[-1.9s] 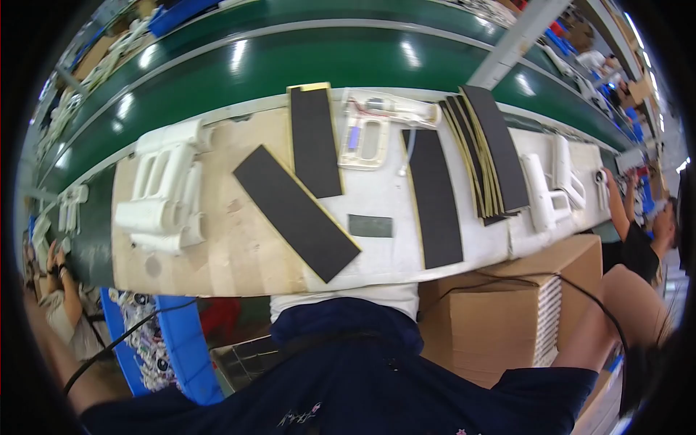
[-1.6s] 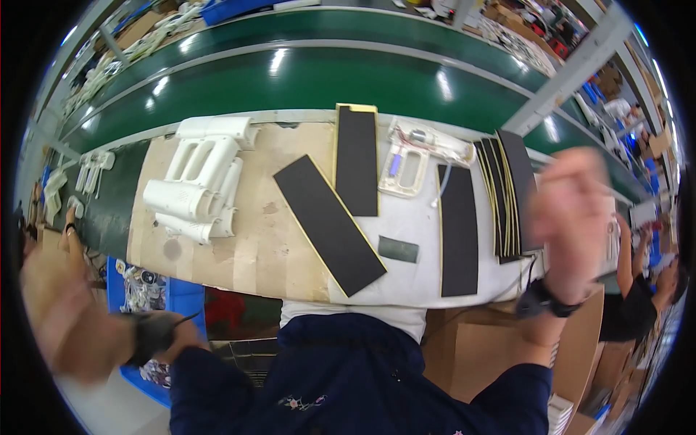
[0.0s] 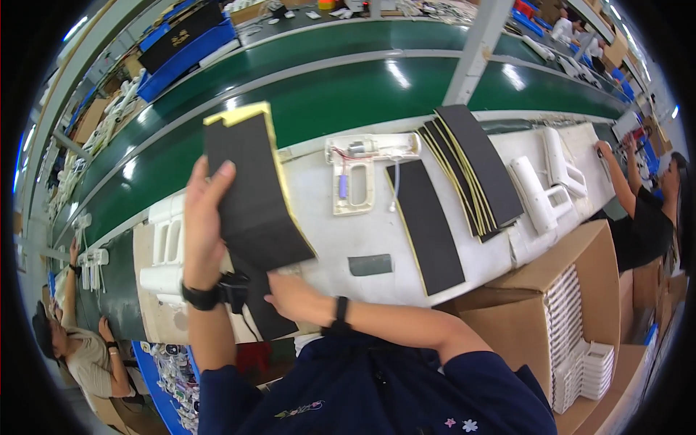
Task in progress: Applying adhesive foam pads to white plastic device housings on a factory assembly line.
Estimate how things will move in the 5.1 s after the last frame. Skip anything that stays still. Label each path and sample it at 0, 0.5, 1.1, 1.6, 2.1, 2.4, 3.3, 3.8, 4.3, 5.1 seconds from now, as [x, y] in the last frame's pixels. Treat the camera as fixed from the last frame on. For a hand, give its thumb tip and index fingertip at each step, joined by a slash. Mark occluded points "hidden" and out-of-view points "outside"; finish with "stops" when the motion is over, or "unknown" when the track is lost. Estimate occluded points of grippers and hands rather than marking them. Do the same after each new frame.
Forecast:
black foam pad sheet with exposed yellow backing: [256, 190] [341, 288] [326, 275] [316, 268] [330, 280] [323, 284] [319, 285] [318, 289] [321, 278] [292, 237]
full black foam sheet: [264, 300] [252, 265] stops
small black foam pad: hidden hidden [360, 171] [371, 141] hidden hidden [365, 144] stops
small black foam pad: hidden hidden hidden hidden hidden hidden [360, 180] [347, 186] [342, 183] [342, 183]
left hand: [229, 165]/[231, 151] [341, 266]/[333, 226] [334, 240]/[331, 220] [299, 231]/[306, 224] [305, 237]/[313, 221] [311, 246]/[309, 232] [319, 272]/[315, 250] [317, 277]/[314, 258] [323, 255]/[324, 244] [206, 245]/[187, 233]
right hand: [272, 301]/[276, 282] [345, 218]/[337, 199] [363, 181]/[362, 172] [374, 150]/[374, 136] [331, 215]/[320, 207] [323, 230]/[312, 223] [367, 189]/[353, 182] [360, 188]/[342, 182] [330, 237]/[316, 228] [339, 216]/[328, 206]

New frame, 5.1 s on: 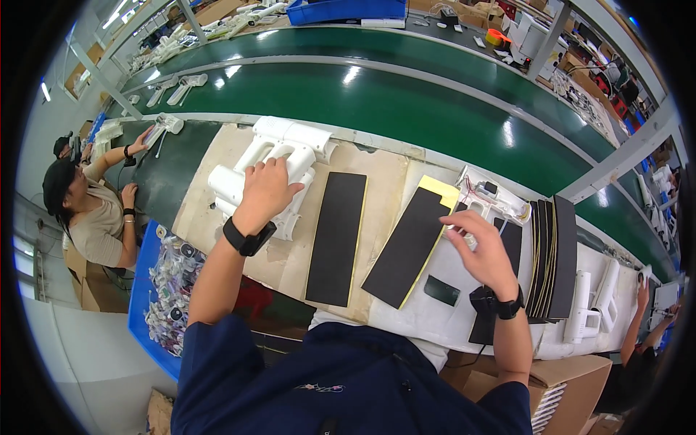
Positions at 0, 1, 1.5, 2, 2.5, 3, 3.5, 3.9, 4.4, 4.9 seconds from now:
white housing half with motor and battery: [489, 200] [489, 200] [489, 200] [489, 200] [489, 200] [489, 200] [489, 200] [470, 207] [462, 125] [464, 122]
white plastic housing cover: [252, 179] [496, 193] [472, 199] [473, 201] [473, 203] [467, 206] [467, 206] [471, 202] [463, 121] [466, 115]
left hand: [298, 184]/[285, 163] [421, 260]/[411, 211] [398, 269]/[393, 229] unknown
right hand: [452, 235]/[447, 222] [515, 206]/[519, 169] [492, 208]/[496, 173] [494, 211]/[498, 174] [491, 216]/[493, 173] [488, 171]/[494, 193] [487, 174]/[493, 189] [488, 211]/[493, 182] [484, 135]/[484, 115] [493, 93]/[491, 84]

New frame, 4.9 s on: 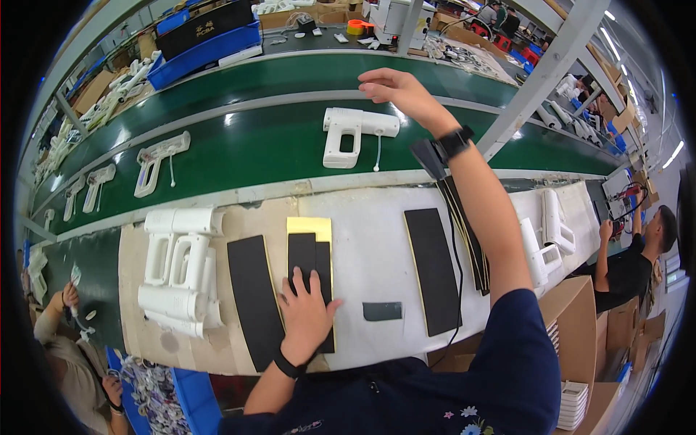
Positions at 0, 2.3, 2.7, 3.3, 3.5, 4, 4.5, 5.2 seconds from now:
black foam pad sheet with exposed yellow backing: [310, 278] [284, 206] [250, 198] [246, 194] [248, 195] [263, 195] [284, 203] [285, 202]
small black foam pad: hidden [183, 114] [172, 123] [176, 134] [177, 137] [156, 146] stops
left hand: [340, 299]/[314, 272] [270, 189]/[283, 183] [246, 190]/[261, 180] [247, 186]/[257, 177] [248, 188]/[259, 179] [261, 183]/[271, 178] [290, 183]/[293, 178] [286, 183]/[292, 181]
right hand: [371, 94]/[367, 83] [214, 107]/[217, 102] [194, 115]/[195, 110] [197, 130]/[199, 123] [198, 134]/[200, 127] [225, 136]/[223, 133] [276, 176]/[276, 174] [208, 144]/[198, 146]

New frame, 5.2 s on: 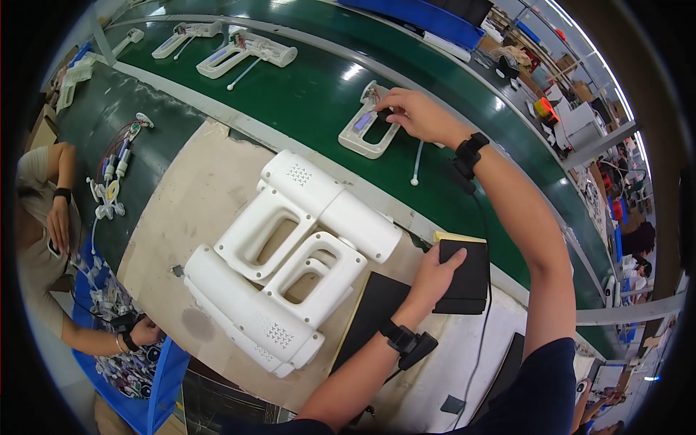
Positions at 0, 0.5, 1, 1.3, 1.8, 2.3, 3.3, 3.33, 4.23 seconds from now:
black foam pad sheet with exposed yellow backing: [461, 275] [464, 274] [460, 295] [460, 274] [460, 274] [460, 274] [457, 276] [457, 275] [463, 280]
white plastic housing cover: [309, 204] [309, 204] [306, 193] [372, 106] [418, 129] [431, 128] [438, 148] [438, 147] [473, 163]
small black foam pad: [384, 114] [373, 125] [387, 129] hidden hidden hidden hidden hidden hidden
left hand: [463, 248]/[461, 244] [462, 245]/[461, 243] [448, 262]/[446, 252] [458, 245]/[459, 242] [459, 246]/[461, 244] [461, 246]/[463, 244] [457, 246]/[458, 244] [457, 247]/[457, 246] [468, 257]/[465, 249]
right hand: [394, 120]/[380, 110] [385, 130]/[367, 121] [331, 227]/[334, 164] [407, 133]/[412, 97] [443, 134]/[438, 110] [457, 134]/[453, 108] [458, 122]/[457, 133] [457, 120]/[457, 135] [476, 161]/[487, 148]

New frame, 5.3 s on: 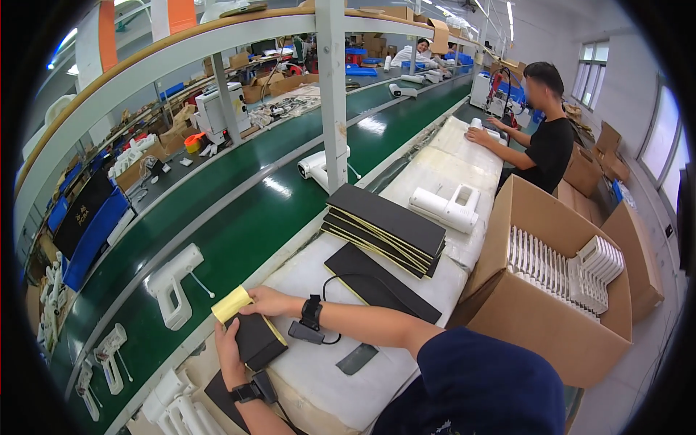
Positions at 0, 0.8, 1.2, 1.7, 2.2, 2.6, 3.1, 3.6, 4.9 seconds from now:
left hand: [237, 319]/[228, 308] [231, 322]/[228, 314] [231, 321]/[228, 313] [229, 321]/[230, 314] [244, 320]/[234, 310] [252, 320]/[241, 307] [235, 330]/[231, 321] [241, 324]/[236, 317] [240, 326]/[229, 310]

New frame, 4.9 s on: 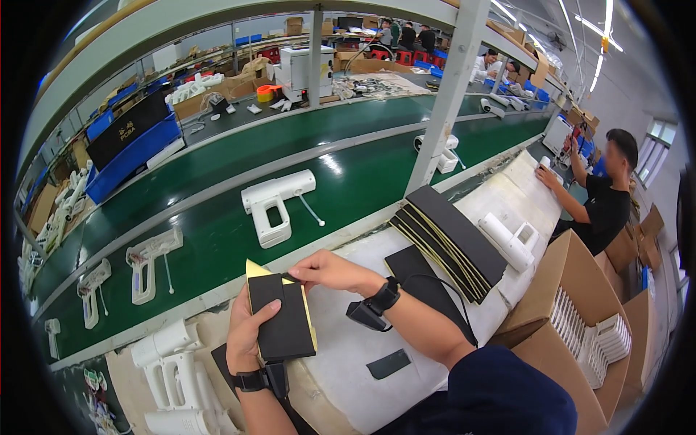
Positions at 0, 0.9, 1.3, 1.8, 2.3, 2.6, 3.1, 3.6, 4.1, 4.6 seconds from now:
black foam pad sheet with exposed yellow backing: [281, 314] [285, 300] [274, 300] [260, 299] [265, 303] [259, 296] [258, 301] [257, 301] [286, 305] [260, 299]
white plastic housing cover: [165, 350] [165, 350] [165, 350] [165, 350] [165, 350] [165, 350] [165, 350] [165, 350] [161, 356] [137, 240]
small black foam pad: [289, 277] [187, 214] [163, 232] [174, 228] [174, 228] [174, 228] [174, 228] [174, 228] [174, 228] hidden
small black foam pad: hidden hidden hidden hidden hidden [213, 243] [165, 257] [174, 260] [166, 261] [166, 261]
left hand: [281, 302]/[270, 279] [277, 285]/[268, 271] [265, 286]/[259, 274] [250, 286]/[241, 279] [249, 283]/[246, 278] [247, 282]/[242, 277] [241, 286]/[241, 282] [242, 284]/[242, 280] [254, 287]/[244, 276] [243, 284]/[244, 275]
right hand: [292, 274]/[288, 282] [188, 221]/[184, 213] [164, 236]/[160, 231] [169, 224]/[164, 217] [247, 273]/[242, 273] [215, 241]/[217, 243] [174, 260]/[162, 257] [182, 252]/[173, 261] [170, 345]/[152, 330] [157, 231]/[147, 203]

